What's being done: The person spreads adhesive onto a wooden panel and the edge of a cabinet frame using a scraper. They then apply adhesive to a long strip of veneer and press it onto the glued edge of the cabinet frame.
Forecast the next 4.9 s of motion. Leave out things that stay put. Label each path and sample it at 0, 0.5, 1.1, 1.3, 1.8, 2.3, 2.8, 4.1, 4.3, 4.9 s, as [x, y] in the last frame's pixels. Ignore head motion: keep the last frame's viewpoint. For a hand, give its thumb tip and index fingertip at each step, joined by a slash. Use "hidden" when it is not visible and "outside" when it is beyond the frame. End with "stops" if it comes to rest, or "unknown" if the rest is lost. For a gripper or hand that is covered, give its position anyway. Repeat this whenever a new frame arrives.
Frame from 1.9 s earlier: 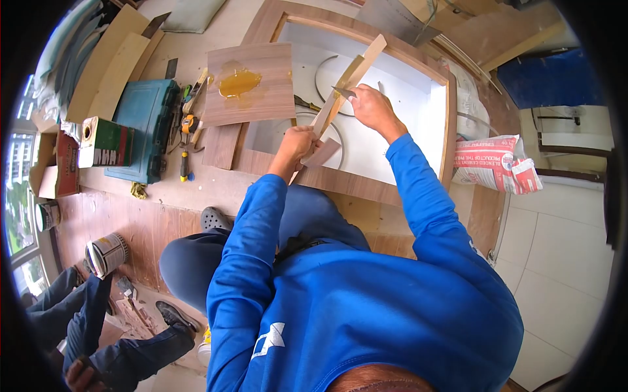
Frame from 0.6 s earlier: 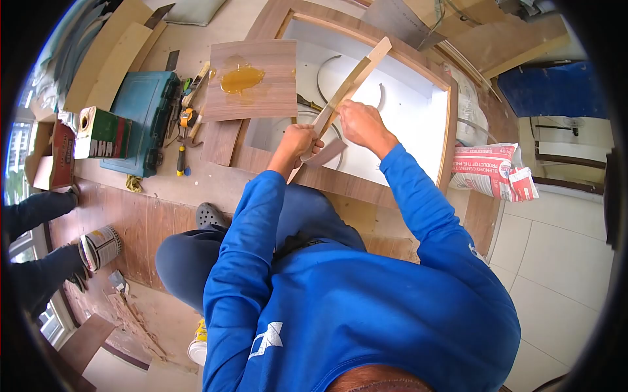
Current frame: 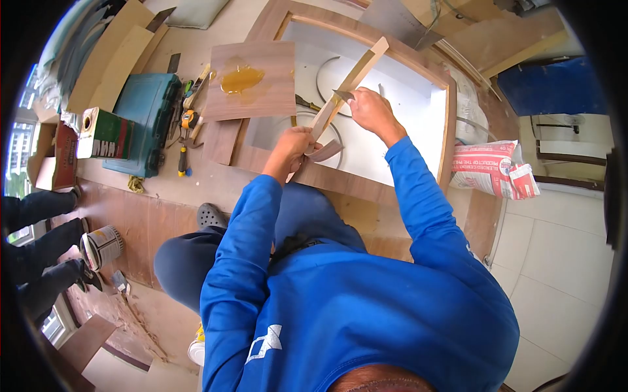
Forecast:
long wood veneer strip: [336, 99] [333, 100] [331, 104] [336, 97] [336, 98] [336, 95] [338, 96] [321, 115] [317, 119] [316, 119]
dark flat scraper blade: [344, 95] [334, 105] [343, 99] [345, 99] [347, 98] [327, 122] [348, 90] [293, 72] [287, 68] [266, 53]
left hand: [314, 137]/[316, 128] [311, 133]/[315, 124] [304, 136]/[306, 133] [313, 129]/[315, 127] [312, 129]/[317, 129] [312, 132]/[315, 134] [308, 137]/[310, 135] [303, 140]/[305, 142] stops
right hand: [351, 99]/[353, 100] [342, 110]/[343, 111] [351, 102]/[351, 98] [351, 103]/[349, 99] [350, 106]/[350, 105] [336, 123]/[337, 123] [354, 96]/[351, 93] [307, 75]/[299, 70] [272, 76]/[268, 75] [271, 74]/[267, 72]

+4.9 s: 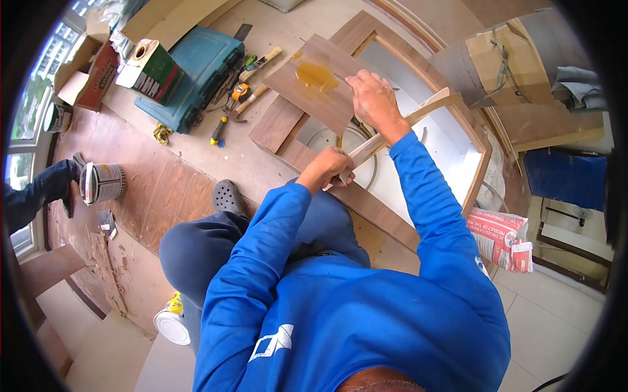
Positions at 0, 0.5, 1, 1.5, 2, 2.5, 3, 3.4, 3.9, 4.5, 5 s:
long wood veneer strip: [375, 143] [385, 137] [399, 126] [363, 130] [383, 109] [408, 107] [412, 120] stops
dark flat scraper blade: [369, 68] [359, 49] [328, 94] [340, 83] [440, 106] [423, 149] [410, 144] [399, 138] [384, 155] [395, 137] [412, 131]
left hand: [354, 160]/[353, 162] [354, 162]/[354, 165] [348, 154]/[336, 142] [352, 153]/[343, 141] [365, 158]/[359, 141] [367, 158]/[365, 144] [370, 156]/[369, 145] [369, 156]/[369, 144] [369, 158]/[367, 146] [361, 158]/[362, 157] [360, 157]/[362, 155]
right hand: [355, 86]/[351, 82] [372, 61]/[365, 52] [339, 98]/[338, 98] [352, 84]/[350, 79] [450, 109]/[449, 102] [430, 155]/[429, 151] [415, 150]/[414, 146] [405, 149]/[404, 140] [395, 164]/[392, 154] [404, 146]/[399, 140] [415, 136]/[412, 131]

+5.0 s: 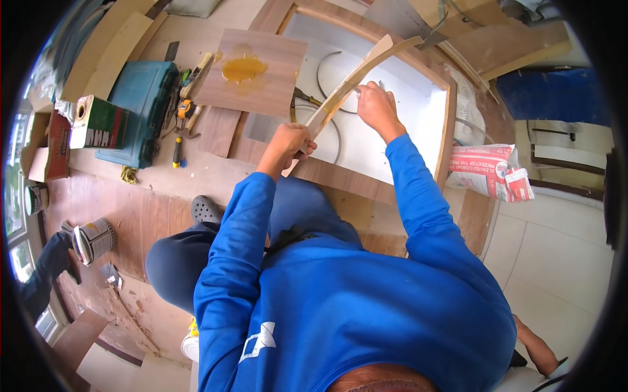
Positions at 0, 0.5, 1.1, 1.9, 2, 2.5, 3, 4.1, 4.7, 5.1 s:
long wood veneer strip: [351, 81] [351, 82] [349, 82] [343, 87] [342, 87] [337, 95] [333, 99] [332, 98] [339, 91] [335, 91]
dark flat scraper blade: [356, 88] [356, 87] [327, 117] [312, 131] [311, 136] [318, 126] [316, 132] [298, 153] [296, 116] [243, 79]
left hand: [309, 132]/[311, 130] [309, 131]/[313, 132] [308, 131]/[311, 134] [299, 140]/[298, 142] [297, 141]/[296, 144] [287, 156]/[288, 161] [283, 157]/[287, 162] [283, 155]/[287, 160] [284, 157]/[286, 161] [282, 158]/[282, 162]
right hand: [361, 93]/[357, 88] [361, 91]/[358, 86] [336, 122]/[335, 121] [324, 138]/[321, 134] [322, 142]/[320, 139] [326, 133]/[323, 127] [318, 137]/[319, 132] [308, 159]/[308, 159] [306, 121]/[302, 114] [254, 76]/[252, 77]

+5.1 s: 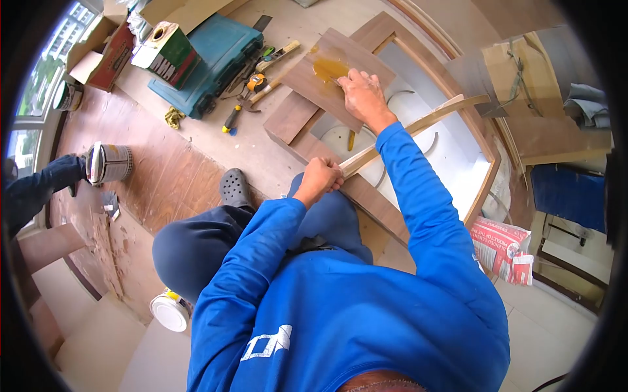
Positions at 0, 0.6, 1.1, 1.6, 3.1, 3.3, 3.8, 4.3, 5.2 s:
long wood veneer strip: [410, 128] [416, 127] [402, 135] [405, 134] [409, 132] [409, 133] [408, 133] [410, 130] [423, 129]
dark flat scraper blade: [337, 81] [354, 82] [427, 24] [372, 172] [369, 180] [377, 171] [364, 180] [380, 172] [400, 164]
left hand: [340, 167]/[339, 171] [342, 167]/[340, 171] [341, 168]/[340, 171] [342, 167]/[343, 172] [349, 164]/[350, 167] [351, 166]/[351, 169] [351, 166]/[351, 169] [345, 167]/[352, 167] [373, 163]/[365, 155]
right hand: [347, 84]/[344, 83] [360, 85]/[355, 78] [426, 28]/[433, 7] [383, 172]/[380, 165] [377, 186]/[376, 180] [384, 175]/[383, 171] [372, 187]/[371, 180] [387, 179]/[385, 175] [407, 173]/[407, 169]

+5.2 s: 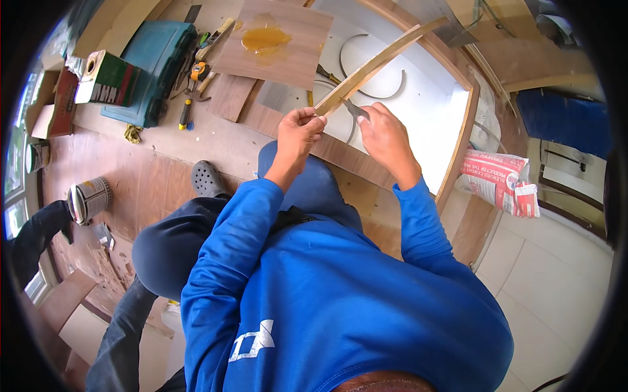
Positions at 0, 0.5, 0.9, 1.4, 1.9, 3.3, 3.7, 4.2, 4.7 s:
long wood veneer strip: [373, 65] [369, 65] [368, 64] [366, 66] [364, 71] [365, 71] [377, 62] [388, 59] [387, 57]
dark flat scraper blade: [354, 109] [331, 116] [332, 106] [335, 106] [321, 130] [320, 135] [381, 124] [400, 64] [358, 79]
left hand: [324, 115]/[316, 109] [324, 124]/[315, 114] [321, 124]/[313, 115] [315, 123]/[311, 116] [307, 130]/[310, 118] [289, 112]/[306, 113] [312, 109]/[315, 105] [330, 105]/[322, 93] [332, 107]/[325, 94]
right hand: [364, 116]/[364, 112] [339, 116]/[337, 111] [336, 110]/[336, 106] [340, 108]/[340, 105] [328, 133]/[322, 125] [332, 138]/[328, 132] [397, 117]/[396, 115] [408, 68]/[408, 67] [370, 89]/[368, 88]

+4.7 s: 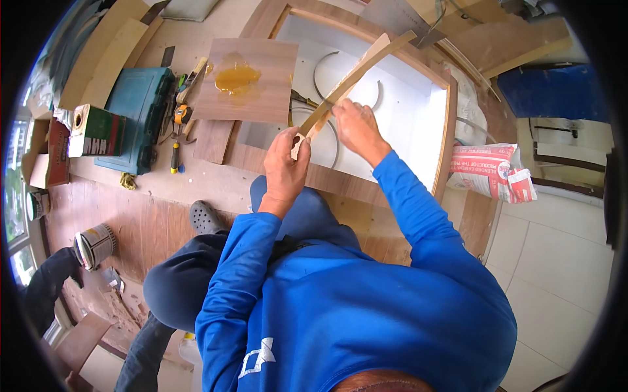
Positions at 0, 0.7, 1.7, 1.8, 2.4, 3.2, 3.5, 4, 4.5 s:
long wood veneer strip: [351, 79] [340, 87] [328, 91] [335, 87] [350, 79] [344, 82] [344, 83] [344, 80] [340, 87]
dark flat scraper blade: [330, 104] [335, 82] [247, 26] outside [359, 83] [354, 82] [338, 111] [341, 93] [339, 97]
right hand: [343, 112]/[341, 111] [351, 93]/[342, 85] [264, 31]/[246, 23] [298, 3]/outside [368, 85]/[363, 79] [364, 87]/[357, 80] [351, 108]/[344, 102] [351, 99]/[345, 92] [354, 102]/[347, 97]

